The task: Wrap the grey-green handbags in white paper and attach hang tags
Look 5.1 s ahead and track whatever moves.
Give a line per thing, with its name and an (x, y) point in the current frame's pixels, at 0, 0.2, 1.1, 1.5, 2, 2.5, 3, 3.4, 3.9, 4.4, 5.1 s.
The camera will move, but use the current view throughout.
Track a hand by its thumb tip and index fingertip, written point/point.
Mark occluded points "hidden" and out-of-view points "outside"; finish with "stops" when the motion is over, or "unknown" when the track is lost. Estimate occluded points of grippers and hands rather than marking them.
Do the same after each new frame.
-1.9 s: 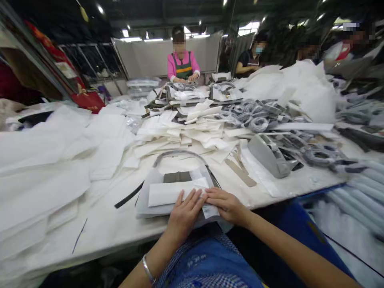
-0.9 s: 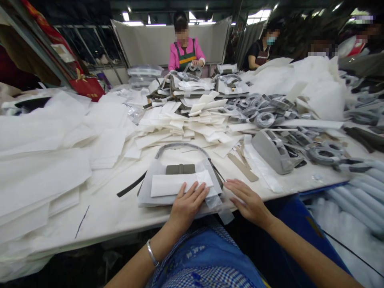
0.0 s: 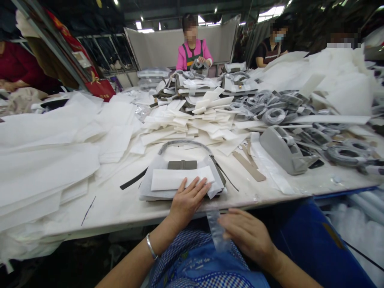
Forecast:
translucent white paper strip: (216, 226) (212, 192) (209, 194) (210, 195) (214, 196) (211, 199) (216, 187) (214, 193) (216, 222) (208, 182) (208, 185)
right hand: (224, 231)/(217, 222) (218, 193)/(211, 186) (223, 205)/(210, 203) (219, 203)/(210, 200) (228, 206)/(222, 202) (218, 203)/(212, 202) (220, 203)/(212, 199) (226, 214)/(215, 208) (226, 228)/(211, 221) (216, 183)/(206, 185) (204, 176)/(202, 173)

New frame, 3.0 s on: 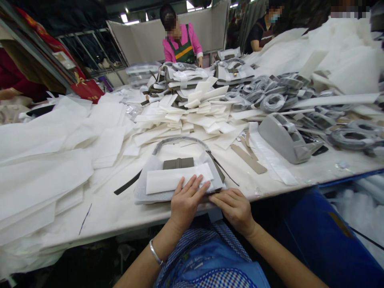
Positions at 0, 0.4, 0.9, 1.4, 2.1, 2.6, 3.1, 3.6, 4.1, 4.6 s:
translucent white paper strip: (214, 186) (214, 191) (216, 223) (206, 180) (206, 184) (206, 177) stops
left hand: (204, 193)/(209, 184) (202, 193)/(209, 184) (201, 193)/(209, 184) (201, 192)/(205, 189) (199, 192)/(204, 188) (196, 192)/(204, 183) (195, 192)/(204, 183) (196, 191)/(204, 183) stops
right hand: (219, 202)/(210, 199) (227, 212)/(215, 207) (227, 229)/(211, 222) (214, 181)/(204, 185) (201, 175)/(199, 172) (255, 144)/(252, 140) (292, 124)/(295, 128) (341, 139)/(341, 149) (332, 157)/(331, 162) (230, 186)/(231, 188)

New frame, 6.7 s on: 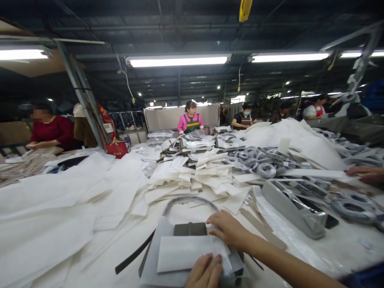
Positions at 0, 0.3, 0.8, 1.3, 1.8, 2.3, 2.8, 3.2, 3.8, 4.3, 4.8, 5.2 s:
grey-green handbag with white padding: (191, 246) (189, 244) (200, 242) (195, 236) (193, 223) (196, 219) (195, 218) (197, 218) (193, 216) (206, 232) (213, 252) (209, 252)
translucent white paper strip: (221, 252) (220, 252) (226, 240) (218, 225) (206, 204) (208, 201) (207, 198) (208, 200) (205, 196) (231, 222) hidden hidden
translucent white paper strip: hidden hidden hidden hidden hidden (274, 213) (264, 220) (245, 223) outside outside (189, 213) (188, 206)
left hand: (215, 268)/(221, 265) (207, 278)/(214, 262) (175, 268)/(191, 252) (182, 273)/(185, 249) (177, 260)/(177, 238) (180, 252)/(181, 232) (180, 251)/(179, 230) (180, 252)/(178, 230) (179, 251)/(176, 228) (196, 267)/(205, 250) outside/(221, 278) outside/(220, 275)
right hand: (210, 233)/(207, 227) outside/(214, 249) (235, 278)/(227, 268) (215, 283)/(223, 285) (287, 230)/(278, 224) (288, 231)/(282, 230) (280, 248)/(274, 250) (252, 250)/(253, 231) outside/(194, 250) outside/(207, 283) (185, 219)/(194, 221) (184, 211)/(186, 213)

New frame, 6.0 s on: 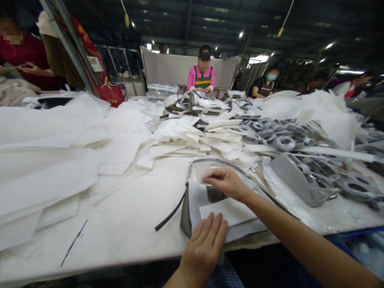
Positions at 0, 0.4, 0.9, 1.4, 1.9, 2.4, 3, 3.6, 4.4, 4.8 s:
grey-green handbag with white padding: (223, 208) (232, 210) (230, 212) (227, 210) (229, 210) (230, 209) (229, 210) (228, 208) (231, 208) (231, 208)
translucent white paper strip: (204, 174) (210, 219) (211, 203) (209, 186) (203, 168) (217, 228) (216, 228) (216, 231) (220, 249) (221, 245)
left hand: (220, 238)/(227, 224) (218, 242)/(227, 227) (214, 240)/(219, 229) (216, 240)/(218, 228) (214, 240)/(219, 229) (211, 245)/(215, 231) (211, 243)/(219, 227) (210, 241)/(218, 226) stops
right hand: (204, 182)/(202, 181) (218, 218)/(209, 220) (218, 202)/(211, 203) (213, 182)/(211, 183) (202, 156)/(202, 158) (229, 241)/(219, 244) (211, 201)/(207, 188) (209, 205)/(202, 201) (228, 268)/(218, 266) (242, 276)/(233, 271)

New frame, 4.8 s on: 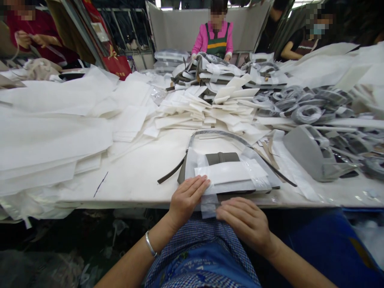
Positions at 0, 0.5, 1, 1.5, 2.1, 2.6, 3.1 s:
translucent white paper strip: (208, 197) (207, 178) (206, 176) (205, 177) (210, 220) (212, 193) (204, 176)

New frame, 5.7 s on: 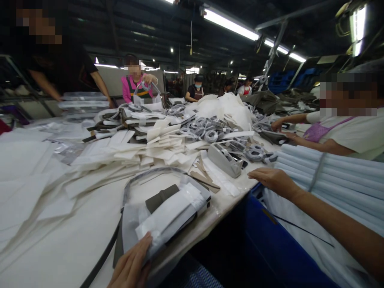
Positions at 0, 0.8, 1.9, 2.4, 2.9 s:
grey-green handbag with white padding: hidden (157, 220) (158, 218) (161, 217) (164, 216)
translucent white paper strip: hidden (142, 237) (145, 237) (143, 217) (147, 236)
right hand: (254, 177)/(248, 178) (151, 239)/(153, 234) (135, 219)/(134, 208) (148, 227)/(136, 207) (148, 190)/(150, 194)

